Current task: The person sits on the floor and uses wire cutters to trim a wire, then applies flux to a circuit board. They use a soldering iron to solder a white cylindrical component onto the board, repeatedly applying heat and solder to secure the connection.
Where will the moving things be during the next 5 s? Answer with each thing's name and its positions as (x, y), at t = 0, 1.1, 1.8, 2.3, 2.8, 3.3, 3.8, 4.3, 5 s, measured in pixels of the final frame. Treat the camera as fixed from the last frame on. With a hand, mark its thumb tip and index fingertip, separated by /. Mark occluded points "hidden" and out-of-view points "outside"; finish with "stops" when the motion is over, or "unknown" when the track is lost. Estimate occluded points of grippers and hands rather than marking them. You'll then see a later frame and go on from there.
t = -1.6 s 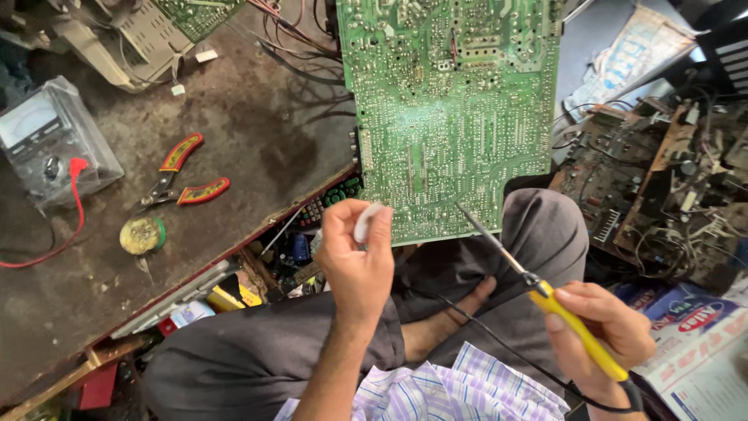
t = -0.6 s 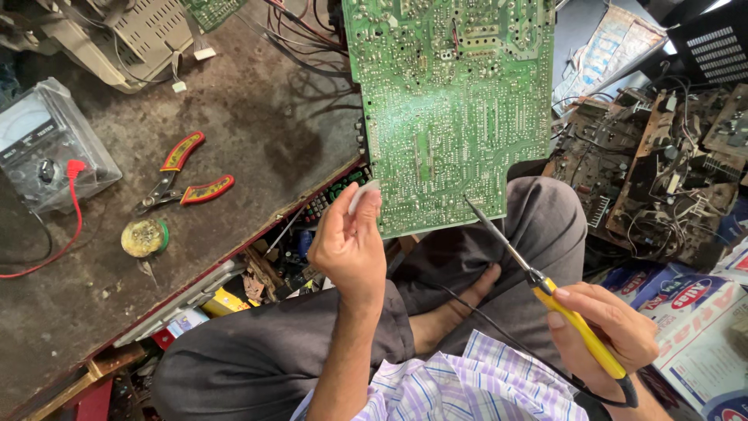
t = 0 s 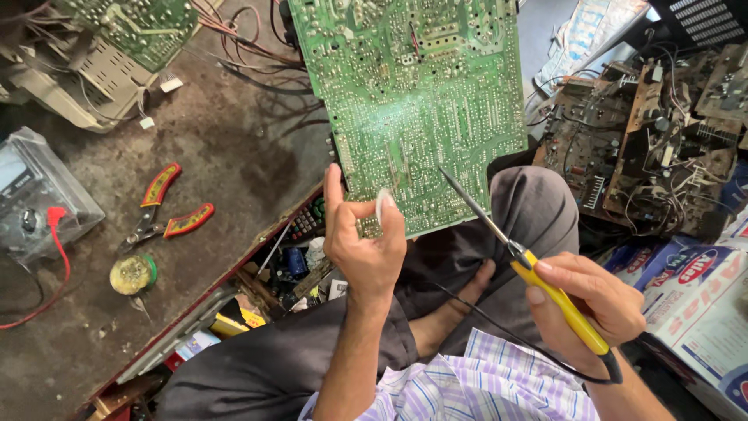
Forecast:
yellow-handled soldering iron: (527, 264) (500, 270) (505, 250) (522, 250) (516, 256) (502, 244) (493, 242) (497, 247) (533, 256)
white round spool of desoldering wick: (383, 207) (385, 208) (388, 197) (391, 225) (385, 221) (383, 212) stops
left hand: (387, 195)/(374, 205) (387, 197)/(372, 208) (395, 189)/(379, 194) (396, 215)/(381, 225) (391, 214)/(375, 223) (389, 204)/(374, 213) stops
right hand: (537, 277)/(547, 261) (507, 283)/(513, 266) (514, 259)/(518, 244) (532, 262)/(537, 245) (534, 262)/(539, 248) (512, 255)/(519, 237) (503, 251)/(509, 236) (515, 249)/(515, 242) (558, 268)/(555, 253)

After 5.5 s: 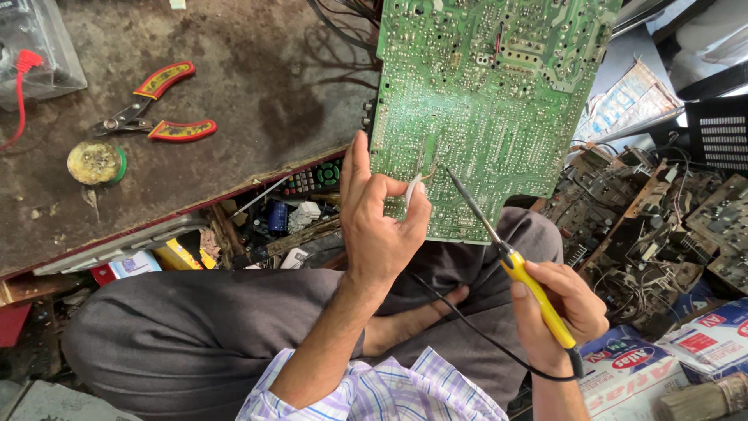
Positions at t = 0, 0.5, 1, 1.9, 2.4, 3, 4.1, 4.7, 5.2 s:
yellow-handled soldering iron: (515, 264) (507, 258) (485, 267) (510, 269) (506, 262) (513, 265) (527, 271) (513, 269) (509, 268)
right hand: (519, 276)/(534, 263) (509, 269)/(522, 256) (488, 279)/(494, 266) (521, 279)/(528, 268) (518, 272)/(525, 261) (525, 279)/(532, 269) (536, 281)/(542, 275) (525, 282)/(533, 271) (524, 277)/(529, 268)

